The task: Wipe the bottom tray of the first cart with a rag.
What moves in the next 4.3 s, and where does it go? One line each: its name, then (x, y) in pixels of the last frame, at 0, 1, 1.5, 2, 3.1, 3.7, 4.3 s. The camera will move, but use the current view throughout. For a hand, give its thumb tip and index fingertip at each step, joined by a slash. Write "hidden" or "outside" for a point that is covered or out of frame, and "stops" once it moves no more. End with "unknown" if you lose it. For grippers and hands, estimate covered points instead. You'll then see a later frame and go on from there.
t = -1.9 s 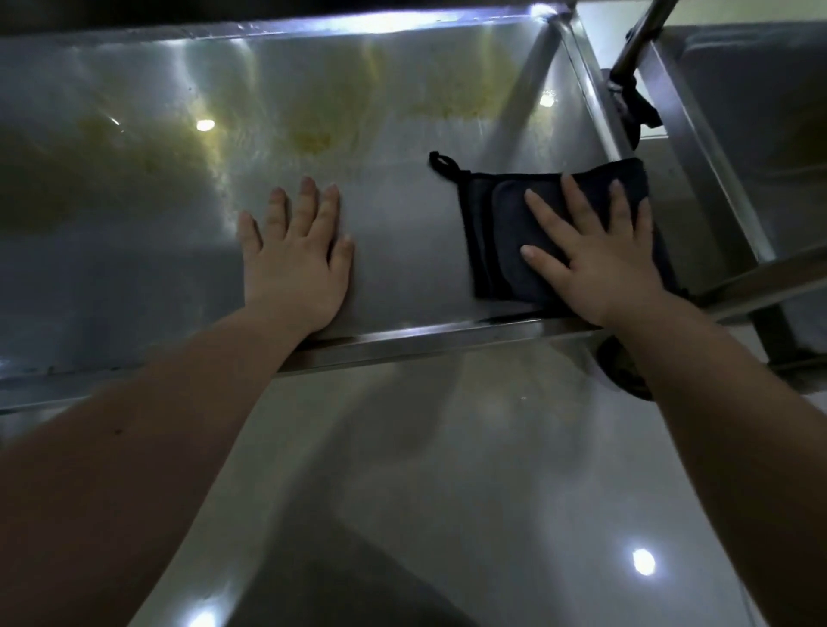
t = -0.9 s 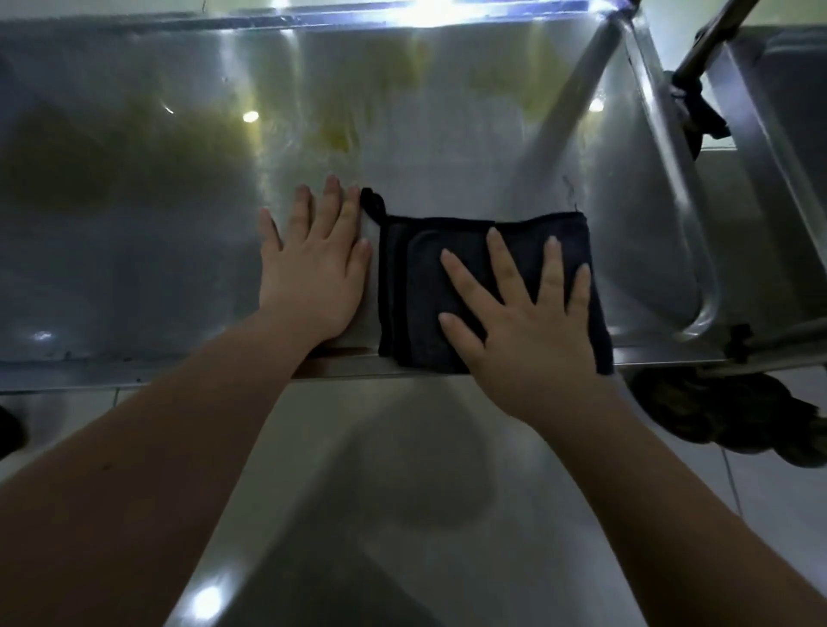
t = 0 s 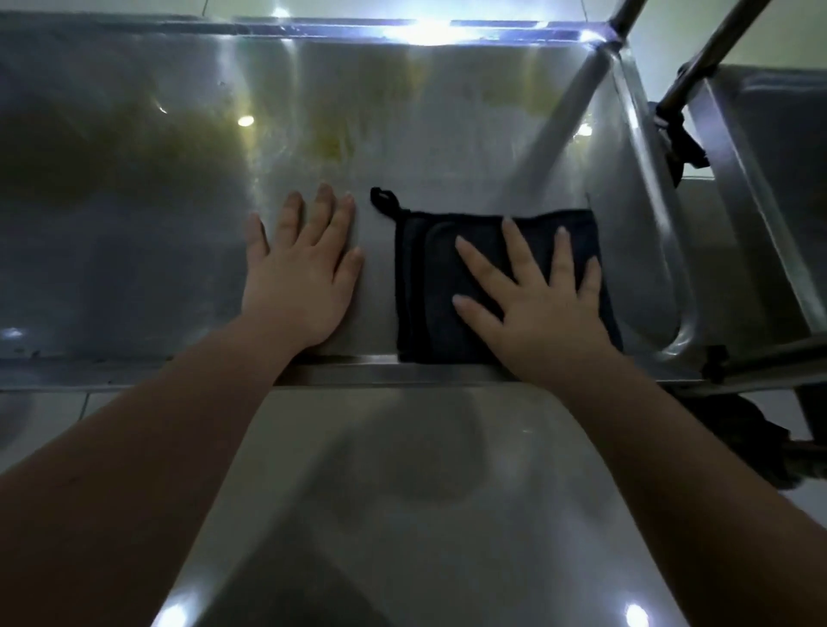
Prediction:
dark gray rag with yellow lining: (501, 286) (571, 217) (586, 269) (329, 288) (255, 300) (309, 175) (151, 284)
left hand: (353, 247)/(344, 192) (358, 251)/(352, 197) (360, 248)/(352, 192) (302, 208)/(289, 142) (320, 329)/(306, 250) (368, 192)/(353, 132) (218, 307)/(205, 227)
right hand: (463, 292)/(470, 230) (532, 227)/(544, 176) (545, 284)/(555, 225) (274, 306)/(292, 241) (409, 225)/(418, 180) (412, 226)/(419, 179) (356, 217)/(365, 169)

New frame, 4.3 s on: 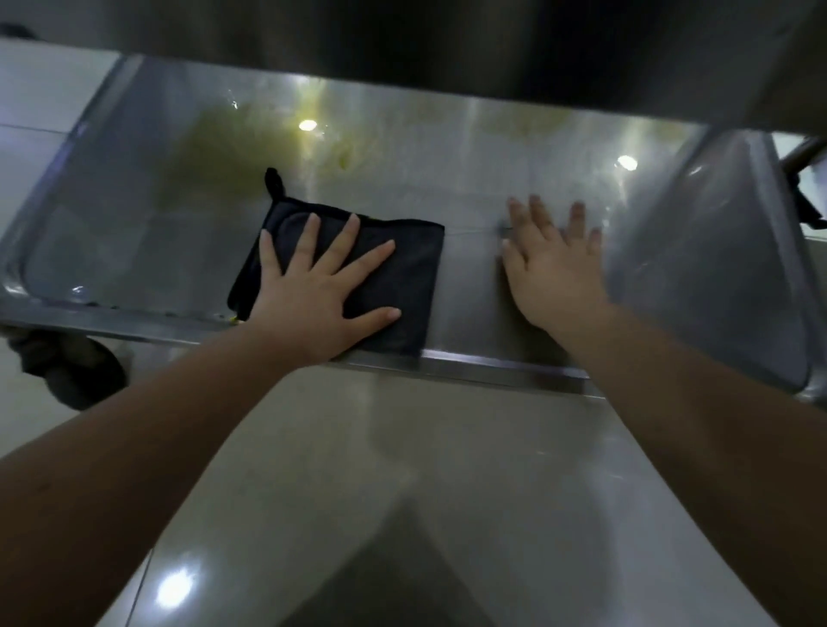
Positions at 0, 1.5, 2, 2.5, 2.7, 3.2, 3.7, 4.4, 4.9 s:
dark gray rag with yellow lining: (342, 277) (357, 178) (321, 259) (359, 273) (286, 259) (327, 266) (171, 258) (167, 258) (250, 272)
left hand: (399, 304)/(388, 232) (414, 193)/(400, 145) (373, 287)/(367, 223) (431, 306)/(406, 233) (346, 290)/(323, 220) (409, 296)/(379, 224) (252, 292)/(225, 220) (250, 295)/(227, 220) (328, 316)/(306, 236)
right hand: (509, 239)/(518, 197) (453, 242)/(473, 192) (449, 243)/(472, 191) (450, 241)/(472, 192) (449, 241)/(472, 194) (442, 244)/(464, 200) (386, 280)/(409, 223) (386, 281)/(407, 225) (355, 310)/(353, 253)

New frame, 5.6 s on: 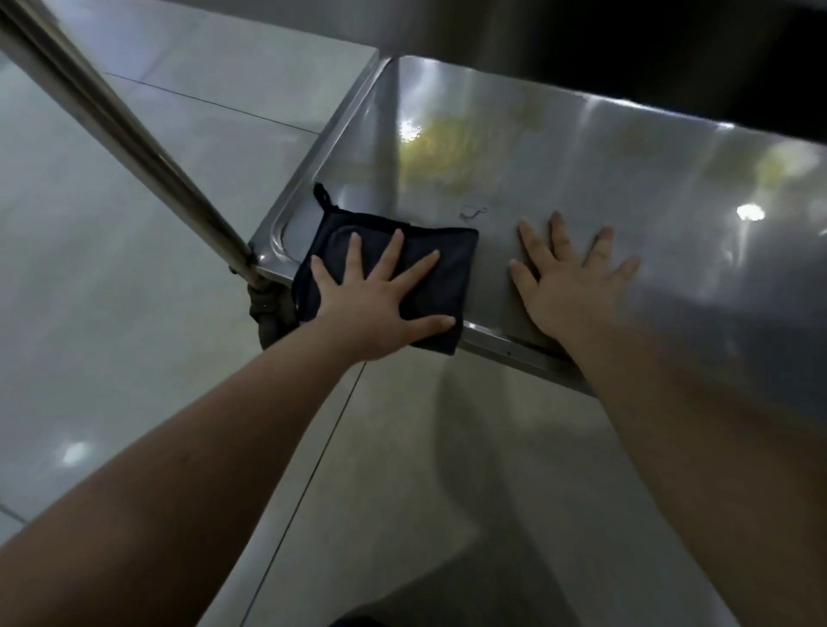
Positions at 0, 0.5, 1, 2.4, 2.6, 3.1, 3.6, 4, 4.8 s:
dark gray rag with yellow lining: (386, 279) (408, 167) (352, 242) (452, 184) (385, 261) (453, 172) (471, 260) (556, 185) (563, 279)
left hand: (452, 320)/(436, 249) (469, 199)/(456, 144) (406, 281)/(404, 218) (510, 222)/(499, 166) (444, 308)/(439, 240) (519, 205)/(503, 155) (535, 314)/(530, 247) (628, 236)/(615, 174) (624, 348)/(620, 274)
right hand: (512, 259)/(526, 218) (514, 267)/(529, 225) (518, 280)/(534, 237) (514, 276)/(529, 229) (513, 274)/(527, 228) (579, 295)/(587, 246) (625, 310)/(631, 256) (654, 310)/(661, 257) (721, 304)/(749, 258)

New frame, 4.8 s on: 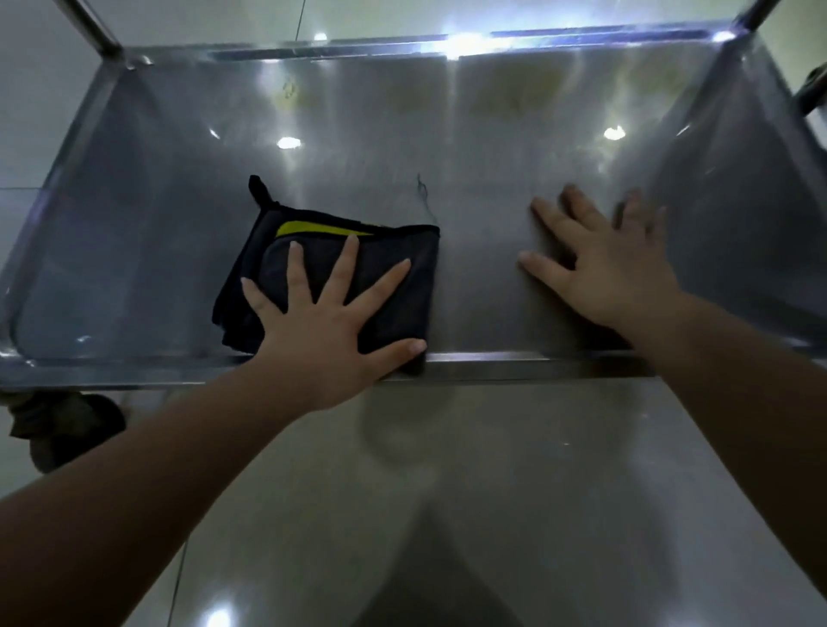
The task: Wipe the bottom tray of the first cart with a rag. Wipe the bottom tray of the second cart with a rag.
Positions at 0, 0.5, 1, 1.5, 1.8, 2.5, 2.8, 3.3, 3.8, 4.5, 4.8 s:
dark gray rag with yellow lining: (332, 287) (443, 145) (420, 298) (513, 139) (504, 200) (481, 303) (485, 292) (421, 378) hidden hidden hidden
left hand: (421, 341)/(400, 257) (535, 179)/(502, 121) (513, 359)/(489, 272) (609, 170)/(570, 115) (600, 243)/(566, 174) (469, 390)/(465, 333) (451, 335)/(457, 292) (316, 404)/(296, 346) unknown
right hand: (520, 252)/(536, 195) (534, 252)/(551, 193) (560, 243)/(575, 188) (602, 247)/(625, 193) (616, 236)/(627, 193) (537, 397)/(536, 358) (560, 304)/(551, 289) (511, 401)/(545, 365) unknown

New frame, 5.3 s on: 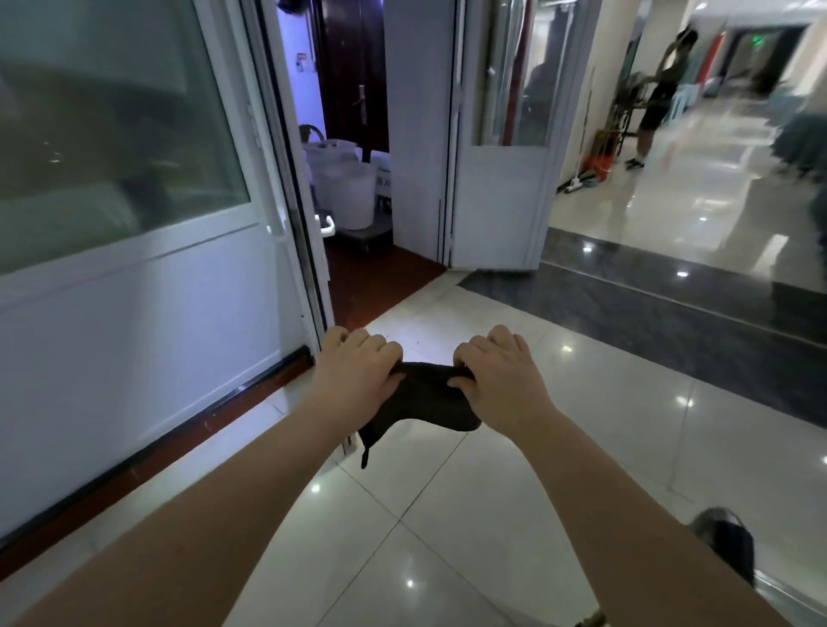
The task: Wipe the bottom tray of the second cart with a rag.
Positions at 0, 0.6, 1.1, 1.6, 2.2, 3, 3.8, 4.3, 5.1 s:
dark gray rag with yellow lining: (424, 397) (606, 249) (777, 269) outside outside outside outside outside outside
left hand: (400, 370)/(390, 364) (586, 241)/(581, 235) (765, 256)/(761, 249) outside outside outside outside outside outside
right hand: (451, 375)/(464, 370) (624, 250)/(633, 248) (806, 275)/(811, 274) outside outside outside outside outside outside

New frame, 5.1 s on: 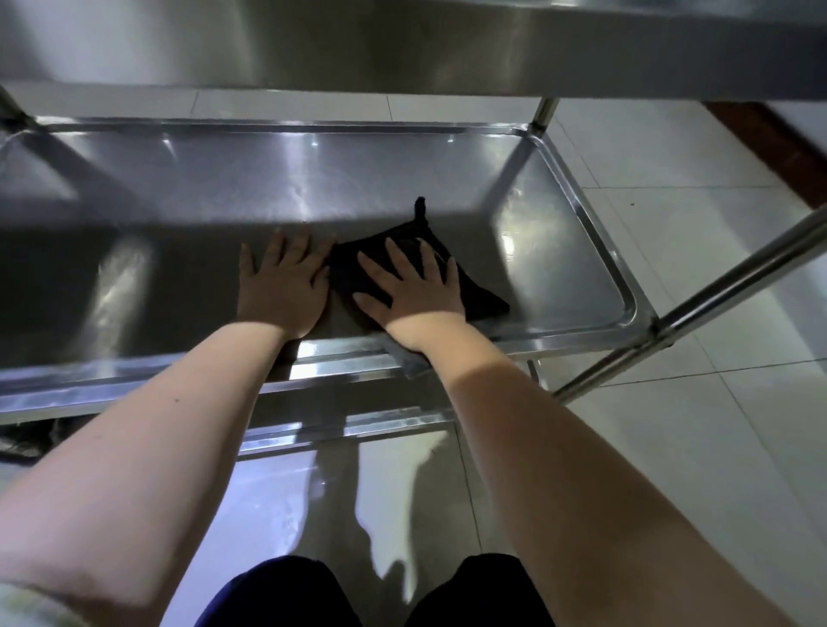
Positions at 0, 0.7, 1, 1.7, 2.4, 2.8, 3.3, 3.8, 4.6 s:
dark gray rag with yellow lining: (411, 287) (449, 289) (555, 291) (351, 279) (254, 293) (177, 291) (226, 298) (198, 295) (155, 317)
left hand: (324, 266)/(328, 234) (326, 263)/(331, 234) (312, 266)/(318, 241) (206, 289)/(209, 252) (188, 261)/(192, 228) (237, 286)/(222, 243) (294, 318)/(279, 266) (273, 309)/(259, 259) (229, 338)/(220, 282)
right hand: (357, 296)/(361, 254) (402, 288)/(411, 249) (500, 276)/(516, 245) (295, 276)/(309, 240) (272, 250)/(276, 218) (329, 286)/(330, 251) (325, 286)/(329, 250) (285, 304)/(282, 260) (295, 306)/(289, 263)

